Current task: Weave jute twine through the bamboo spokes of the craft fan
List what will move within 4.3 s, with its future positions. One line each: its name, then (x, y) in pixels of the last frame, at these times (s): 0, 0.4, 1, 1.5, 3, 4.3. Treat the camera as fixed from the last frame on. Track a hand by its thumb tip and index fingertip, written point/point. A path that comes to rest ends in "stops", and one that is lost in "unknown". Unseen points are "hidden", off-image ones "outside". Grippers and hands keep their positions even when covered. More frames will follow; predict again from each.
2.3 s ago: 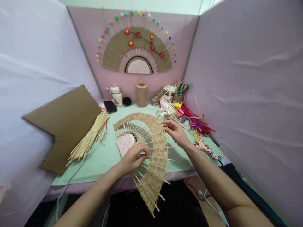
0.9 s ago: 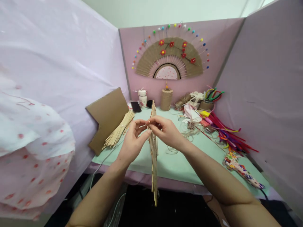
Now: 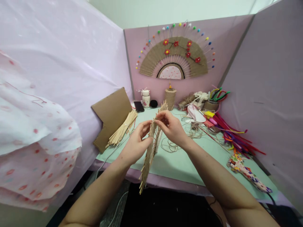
woven jute and bamboo craft fan: (152, 144) (160, 143) (158, 142) (179, 146) stops
floral patterned hot glue gun: (245, 172) (245, 172) (245, 172) (245, 172) (229, 174) (213, 170)
loose strand of jute twine: (169, 144) (172, 144) (168, 144) hidden (182, 142) (182, 142)
left hand: (154, 138)/(154, 122) (165, 144)/(165, 125) (161, 135)/(161, 123) (199, 173)/(201, 153) (190, 175)/(194, 159) (190, 174)/(194, 158)
right hand: (156, 121)/(157, 119) (167, 125)/(168, 123) (165, 128)/(166, 122) (208, 161)/(206, 153) (229, 183)/(228, 187) (218, 178)/(229, 196)

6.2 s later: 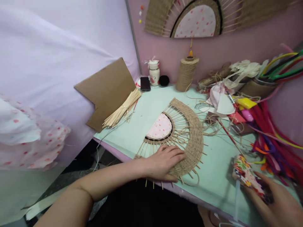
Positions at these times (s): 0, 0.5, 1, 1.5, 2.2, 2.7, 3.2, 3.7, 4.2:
woven jute and bamboo craft fan: (176, 139) (175, 136) (176, 135) (177, 137) (171, 141) (170, 142) (170, 144) (169, 146) (168, 150)
floral patterned hot glue gun: (246, 175) (241, 169) (256, 203) (237, 199) (242, 174) (249, 184) stops
loose strand of jute twine: (182, 136) (182, 136) (182, 136) (182, 136) (182, 136) (183, 174) (187, 171) (187, 169) (189, 166)
left hand: (179, 182)/(188, 157) (178, 178)/(188, 154) (177, 177)/(189, 155) (173, 162)/(187, 153) (177, 156)/(184, 154) (175, 157)/(183, 154) (174, 157)/(182, 154) (176, 157)/(183, 154) (176, 183)/(183, 156)
right hand: (244, 183)/(248, 175) (245, 178)/(246, 169) (242, 208)/(237, 209) (226, 204)/(225, 209) (242, 183)/(255, 170) (187, 186)/(188, 184) (188, 182)/(187, 183) (187, 178)/(188, 180) (188, 177)/(188, 180)

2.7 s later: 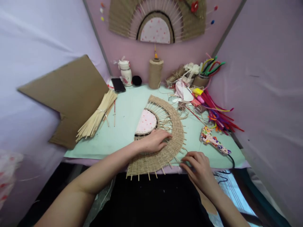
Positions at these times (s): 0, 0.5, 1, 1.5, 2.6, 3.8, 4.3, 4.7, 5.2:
woven jute and bamboo craft fan: (160, 132) (160, 135) (160, 136) (160, 139) (158, 142) (156, 140) (156, 145) (157, 148) (159, 146)
loose strand of jute twine: (175, 158) (177, 155) (177, 153) (178, 150) (180, 139) (180, 126) (184, 133) (184, 140) (191, 142)
left hand: (168, 144)/(172, 139) (166, 145)/(172, 139) (168, 144)/(172, 139) (175, 163)/(173, 140) (179, 147)/(175, 131) (179, 135)/(173, 122) (181, 146)/(172, 130) (181, 155)/(173, 138) (177, 145)/(175, 140)
right hand: (183, 163)/(182, 161) (183, 159)/(182, 161) (181, 156)/(182, 158) (182, 154)/(183, 157) (190, 147)/(187, 149) (188, 128)/(187, 130) (193, 142)/(189, 138) (187, 143)/(194, 143) (197, 148)/(198, 145)

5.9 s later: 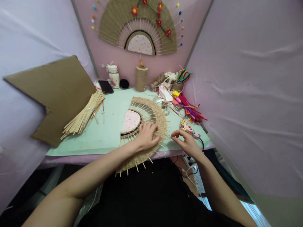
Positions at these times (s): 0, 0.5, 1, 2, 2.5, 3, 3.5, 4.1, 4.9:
woven jute and bamboo craft fan: (144, 131) (146, 132) (145, 134) (124, 119) (120, 116) (120, 116) (121, 114) (122, 112) (125, 110)
loose strand of jute twine: (169, 137) (169, 134) (171, 132) (144, 124) (143, 126) (143, 125) (145, 123) (145, 124) (147, 122)
left hand: (159, 135)/(158, 131) (166, 143)/(159, 134) (163, 148)/(158, 137) (120, 98)/(130, 104) (122, 93)/(121, 95) (123, 91)/(124, 92) (123, 92)/(124, 81) (130, 86)/(130, 73) (130, 82)/(130, 76)
right hand: (173, 136)/(172, 137) (171, 134)/(174, 134) (172, 133)/(173, 133) (136, 95)/(135, 92) (128, 91)/(126, 88) (132, 93)/(132, 84) (134, 87)/(133, 85) (133, 85)/(133, 82) (140, 80)/(140, 80)

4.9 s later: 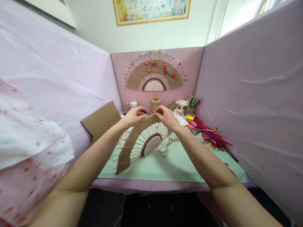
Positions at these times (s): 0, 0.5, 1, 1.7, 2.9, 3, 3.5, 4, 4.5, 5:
woven jute and bamboo craft fan: (144, 137) (145, 136) (145, 136) (144, 135) (146, 135) (146, 135) (147, 132) stops
left hand: (148, 116)/(148, 111) (149, 117)/(150, 109) (146, 117)/(149, 109) (153, 109)/(151, 107) (154, 115)/(155, 106) (153, 114)/(154, 105) (153, 115)/(156, 106) (154, 114)/(157, 106) (159, 113)/(160, 106) (158, 114)/(160, 107)
right hand: (155, 113)/(155, 113) (155, 113)/(155, 111) (152, 110)/(152, 108) (154, 114)/(155, 113) (161, 112)/(161, 111) (160, 112)/(161, 111) (162, 113)/(162, 112) (163, 113)/(165, 109) (163, 113)/(164, 112) (166, 113)/(167, 111)

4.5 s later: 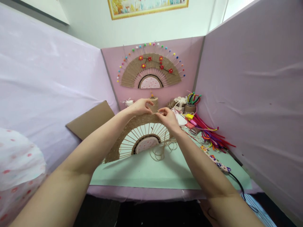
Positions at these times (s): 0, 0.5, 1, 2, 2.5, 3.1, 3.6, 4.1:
left hand: (153, 114)/(154, 106) (151, 115)/(154, 106) (157, 113)/(160, 104) (161, 111)/(159, 106) (153, 114)/(156, 106) (152, 113)/(156, 106) (159, 114)/(162, 106) (158, 113)/(161, 107)
right hand: (157, 113)/(158, 112) (161, 113)/(162, 110) (162, 113)/(163, 111) (163, 112)/(164, 110) (164, 110)/(165, 107) (163, 112)/(165, 110) (162, 114)/(168, 111) (167, 114)/(170, 111)

